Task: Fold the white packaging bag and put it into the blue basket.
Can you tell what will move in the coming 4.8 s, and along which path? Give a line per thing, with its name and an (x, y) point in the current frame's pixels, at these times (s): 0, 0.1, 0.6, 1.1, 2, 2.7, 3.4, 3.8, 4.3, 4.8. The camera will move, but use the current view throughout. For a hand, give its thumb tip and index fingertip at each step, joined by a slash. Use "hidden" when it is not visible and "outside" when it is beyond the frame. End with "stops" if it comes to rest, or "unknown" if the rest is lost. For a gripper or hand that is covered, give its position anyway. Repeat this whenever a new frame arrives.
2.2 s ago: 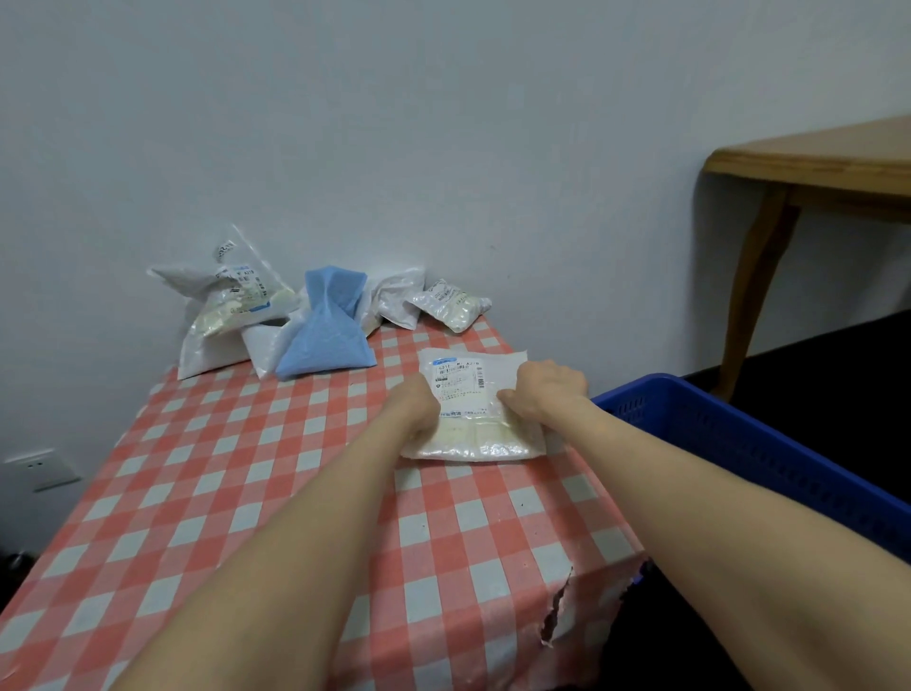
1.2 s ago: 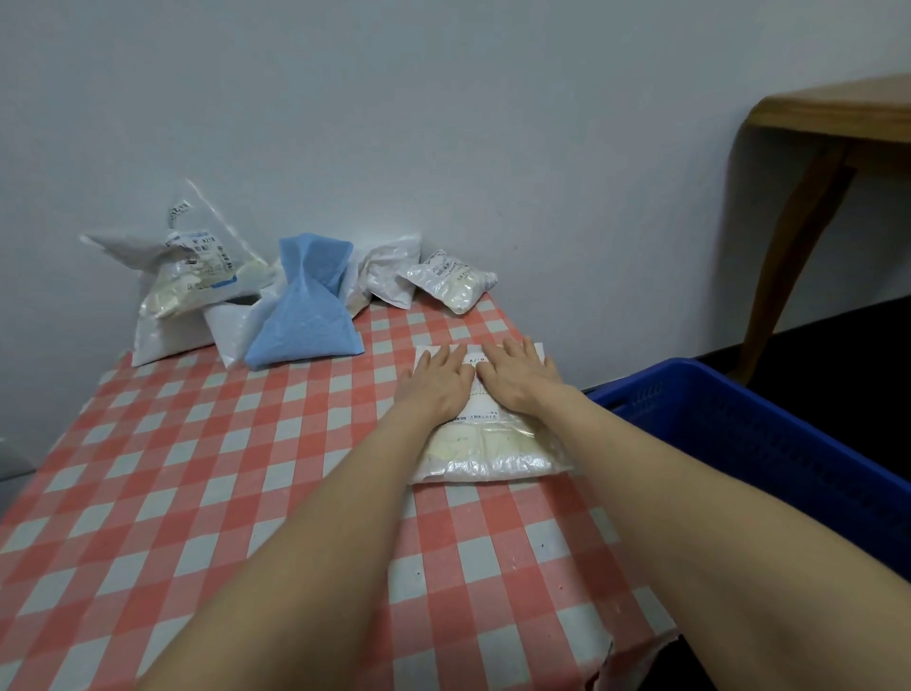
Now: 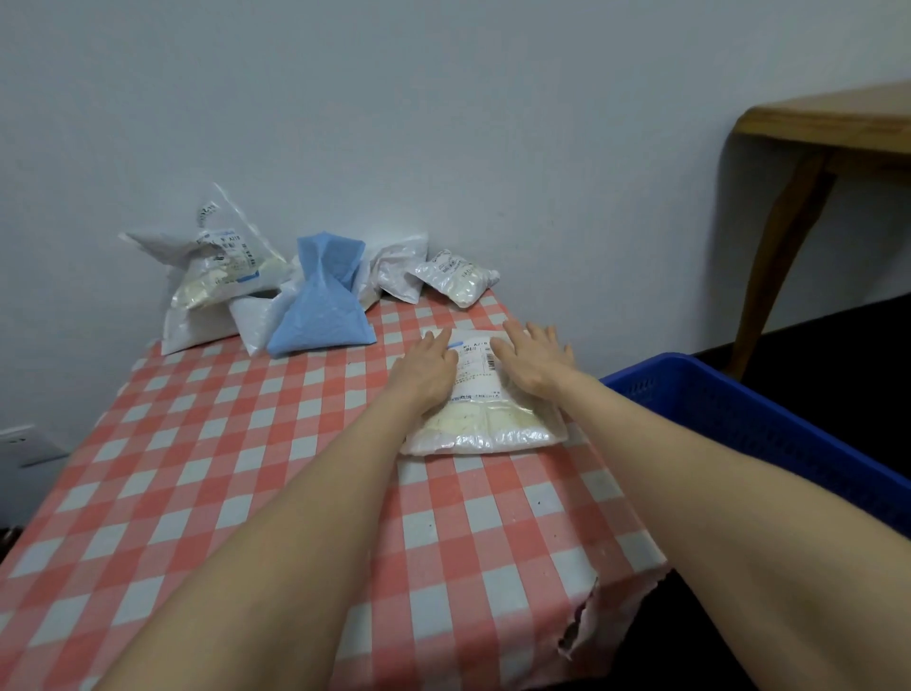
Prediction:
left hand: (449, 347)/(444, 325) (451, 354)/(447, 329) (460, 380)/(458, 348) (464, 399)/(459, 361) (454, 352)/(441, 328) (465, 351)/(463, 330) (461, 348)/(452, 330) (472, 380)/(466, 355) stops
right hand: (496, 339)/(507, 321) (496, 350)/(508, 330) (483, 378)/(499, 344) (482, 399)/(500, 359) (502, 342)/(517, 314) (486, 350)/(490, 333) (494, 342)/(508, 322) (483, 381)/(497, 352) stops

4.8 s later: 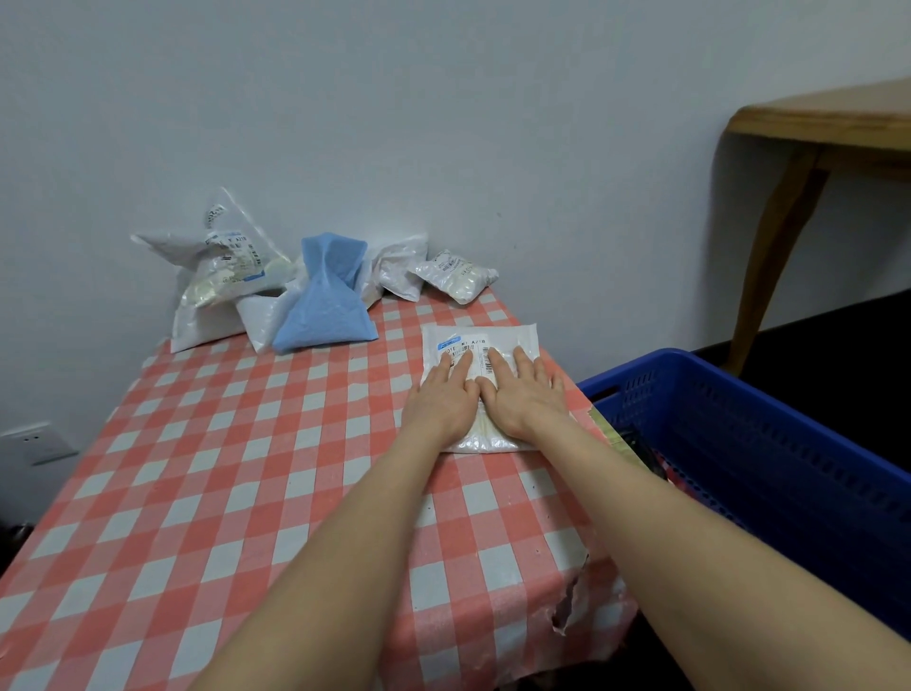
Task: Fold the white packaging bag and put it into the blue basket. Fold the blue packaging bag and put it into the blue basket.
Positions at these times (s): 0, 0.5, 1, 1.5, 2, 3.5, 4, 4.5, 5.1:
flat white mailer bag with label: (480, 383) (487, 387) (491, 381) (526, 361) (569, 342) (756, 577) (730, 633) (778, 635) hidden
left hand: (467, 376)/(465, 348) (446, 362)/(421, 344) (457, 363)/(429, 352) (505, 336)/(481, 360) (531, 339)/(516, 341) unknown
right hand: (482, 373)/(494, 346) (537, 356)/(554, 335) (519, 368)/(536, 366) (551, 372)/(555, 364) (594, 364)/(597, 357) (792, 603)/(810, 604) (775, 629)/(789, 652) (776, 480)/(806, 498) (504, 302)/(523, 293)

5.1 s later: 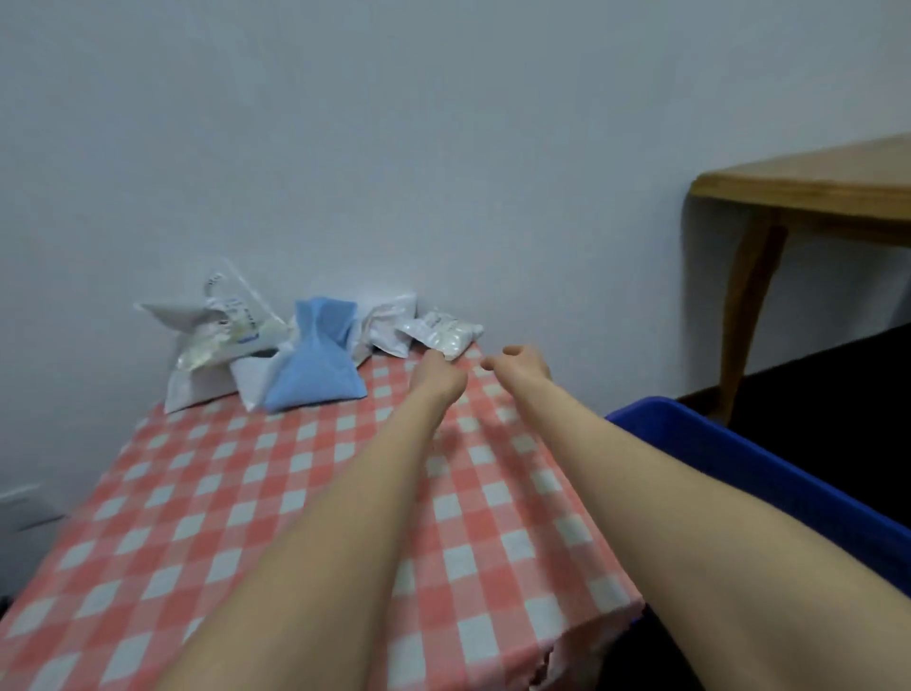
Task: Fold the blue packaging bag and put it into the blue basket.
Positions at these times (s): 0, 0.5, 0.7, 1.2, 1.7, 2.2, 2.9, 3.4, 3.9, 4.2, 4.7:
blue mailer bag: (319, 356) (319, 356) (326, 353) (329, 359) (380, 371) (442, 416) (438, 423) (437, 421) (448, 434) (447, 432) (450, 445)
left hand: (455, 375)/(454, 362) (326, 364)/(308, 352) (313, 347)/(277, 337) (308, 328)/(297, 326) (292, 295)/(264, 296) (387, 314)/(380, 347) (365, 364)/(357, 380) (350, 388)/(350, 412) (361, 413)/(347, 423) (409, 388)/(409, 370) (427, 427)/(426, 401)
right hand: (481, 360)/(500, 350) (375, 369)/(389, 367) (354, 371)/(363, 370) (337, 372)/(329, 365) (401, 356)/(388, 355) (454, 377)/(462, 379) (473, 345)/(477, 354) (486, 384)/(502, 401) (509, 389)/(525, 400) (456, 385)/(461, 366) (451, 419)/(455, 398)

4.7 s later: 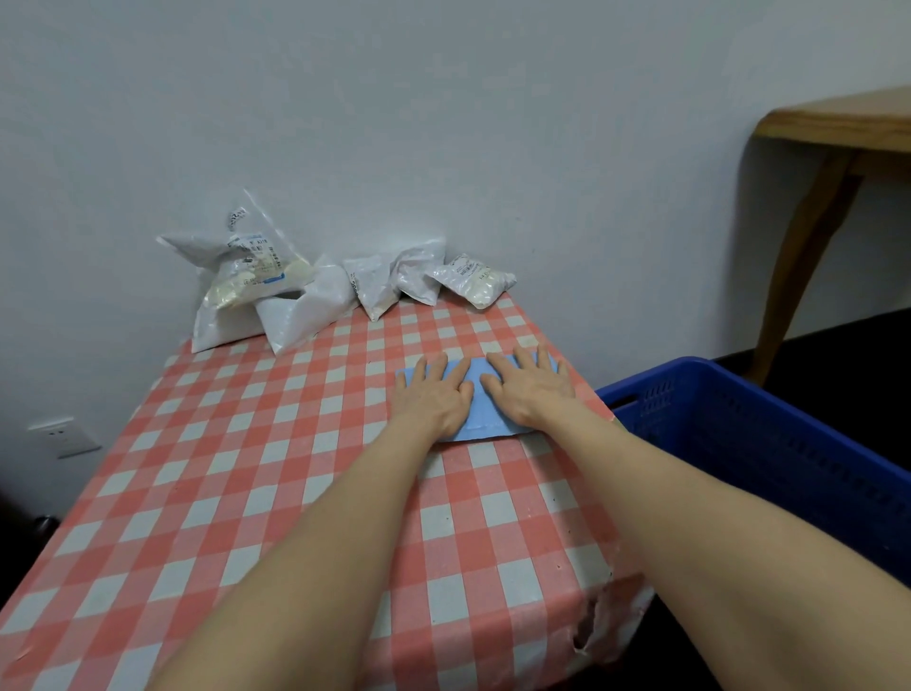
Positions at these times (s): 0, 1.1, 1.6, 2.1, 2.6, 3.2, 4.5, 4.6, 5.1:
left hand: (464, 377)/(462, 351) (469, 387)/(462, 359) (450, 364)/(449, 336) (461, 388)/(460, 360) (459, 390)/(456, 365) (464, 387)/(443, 364) (453, 339)/(444, 313) (468, 344)/(462, 319) (471, 360)/(465, 338)
right hand: (488, 370)/(492, 350) (483, 379)/(493, 355) (490, 359)/(494, 337) (479, 379)/(483, 354) (478, 384)/(482, 360) (534, 380)/(550, 372) (508, 342)/(510, 313) (495, 347)/(493, 320) (491, 359)/(495, 336)

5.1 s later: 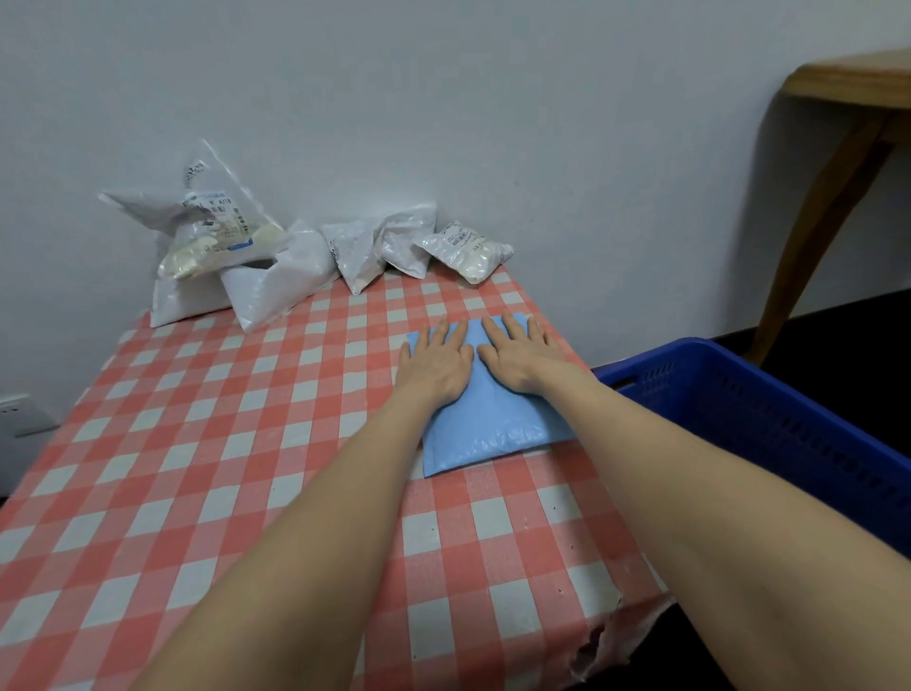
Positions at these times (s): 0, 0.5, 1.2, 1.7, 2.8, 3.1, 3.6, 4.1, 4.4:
blue mailer bag: (484, 393) (483, 395) (484, 381) (483, 384) (483, 384) (487, 389) (488, 376) (562, 358) (645, 362)
left hand: (462, 342)/(457, 317) (454, 340)/(452, 326) (488, 385)/(476, 348) (491, 399)/(479, 360) (491, 400)/(479, 361) (464, 377)/(449, 347) (441, 347)/(401, 333) (550, 331)/(530, 334) (622, 327)/(600, 329)
right hand: (485, 342)/(489, 316) (489, 340)/(491, 319) (506, 382)/(509, 347) (507, 396)/(513, 360) (505, 397)/(515, 360) (516, 382)/(527, 362) (539, 357)/(558, 336) (623, 349)/(616, 344) (721, 352)/(707, 338)

